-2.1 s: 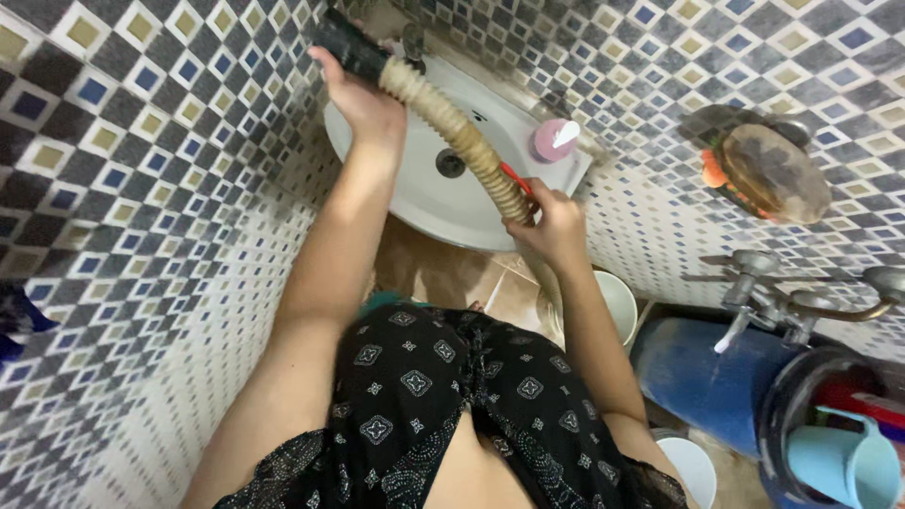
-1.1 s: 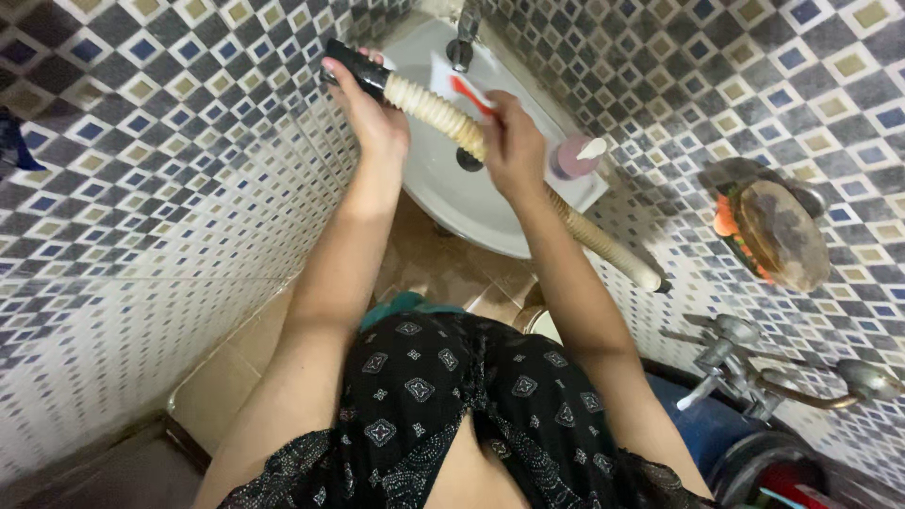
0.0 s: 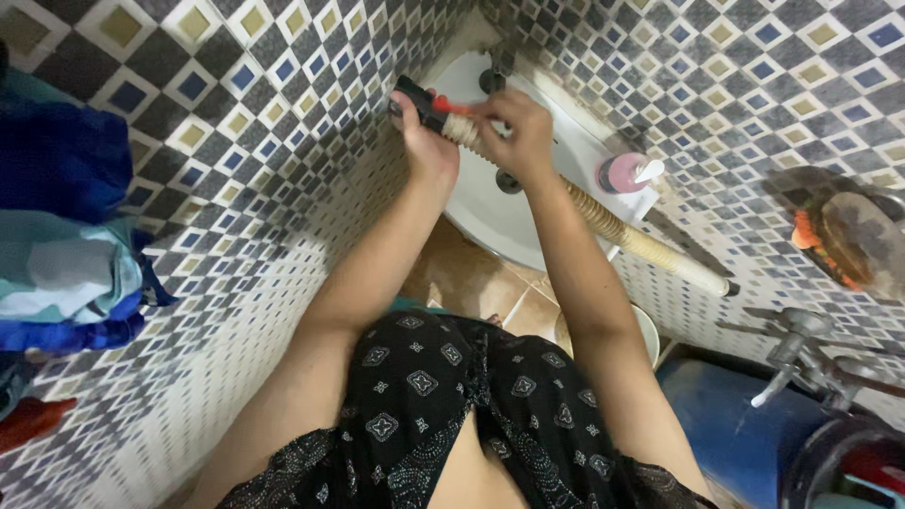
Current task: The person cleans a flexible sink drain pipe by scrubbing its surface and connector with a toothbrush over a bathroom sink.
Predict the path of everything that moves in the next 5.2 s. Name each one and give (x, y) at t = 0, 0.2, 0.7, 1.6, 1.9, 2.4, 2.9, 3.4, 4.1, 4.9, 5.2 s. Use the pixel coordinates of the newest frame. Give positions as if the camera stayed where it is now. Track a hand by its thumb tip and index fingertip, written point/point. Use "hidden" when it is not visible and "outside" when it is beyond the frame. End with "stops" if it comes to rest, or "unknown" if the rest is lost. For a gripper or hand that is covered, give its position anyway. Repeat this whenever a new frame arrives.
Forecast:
beige corrugated drain pipe with black connector: (571, 195) (572, 194) (547, 176) (587, 188) (559, 173) (546, 174) (535, 173) (543, 187) (565, 186) (586, 198) (580, 204)
red and purple toothbrush: (471, 112) (473, 107) (473, 109) (523, 128) (491, 109) (476, 105) (461, 96) (473, 116) (468, 94) (473, 127) (467, 135)
left hand: (392, 96)/(411, 87) (393, 97)/(406, 87) (388, 97)/(425, 79) (421, 100)/(455, 81) (418, 105)/(450, 82) (400, 90)/(439, 75) (382, 86)/(425, 66) (385, 78)/(424, 61) (383, 93)/(424, 78) (390, 138)/(419, 112) (384, 139)/(419, 118)
right hand: (482, 110)/(481, 102) (482, 115)/(480, 103) (484, 107)/(486, 98) (531, 123)/(530, 115) (495, 107)/(507, 108) (491, 105)/(496, 98) (479, 95)/(479, 88) (481, 118)/(482, 107) (473, 110)/(475, 105) (482, 131)/(482, 125) (475, 134)/(479, 131)

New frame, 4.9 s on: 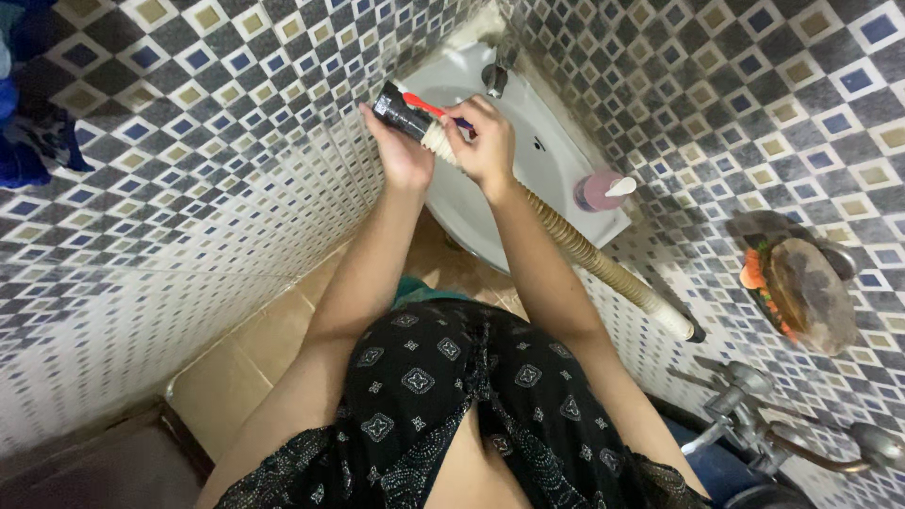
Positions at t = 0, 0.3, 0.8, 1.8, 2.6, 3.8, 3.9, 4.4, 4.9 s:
beige corrugated drain pipe with black connector: (544, 216) (537, 221) (517, 218) (511, 221) (529, 216) (503, 206) (499, 208) (505, 213) (481, 165)
red and purple toothbrush: (438, 113) (431, 120) (392, 104) (395, 93) (419, 95) (405, 80) (398, 90) (405, 81) (419, 64)
left hand: (363, 111)/(398, 93) (357, 111)/(397, 99) (351, 102)/(398, 99) (348, 101)/(394, 91) (360, 87)/(401, 82) (350, 77)/(392, 81) (349, 73)/(391, 79) (350, 71)/(402, 82) (362, 63)/(412, 73)
right hand: (447, 119)/(448, 114) (439, 121)/(444, 119) (400, 114)/(401, 103) (402, 97)/(407, 92) (426, 98)/(430, 91) (411, 90)/(416, 84) (408, 92)/(412, 87) (416, 84)/(423, 81) (439, 67)/(433, 58)

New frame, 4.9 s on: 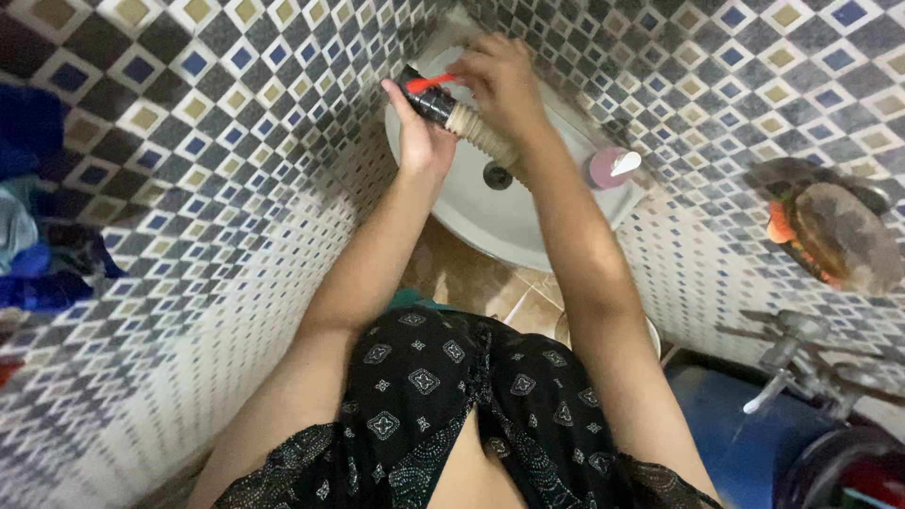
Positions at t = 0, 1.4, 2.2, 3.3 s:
beige corrugated drain pipe with black connector: (515, 163) (570, 194) (556, 209) (554, 182)
red and purple toothbrush: (444, 79) (486, 111) (450, 111) (453, 89)
left hand: (383, 89)/(430, 87) (391, 114)/(418, 91) (383, 96)/(428, 85) (396, 100)/(428, 74)
right hand: (464, 77)/(457, 70) (494, 117)/(497, 113) (462, 109)/(470, 106) (458, 96)/(466, 92)

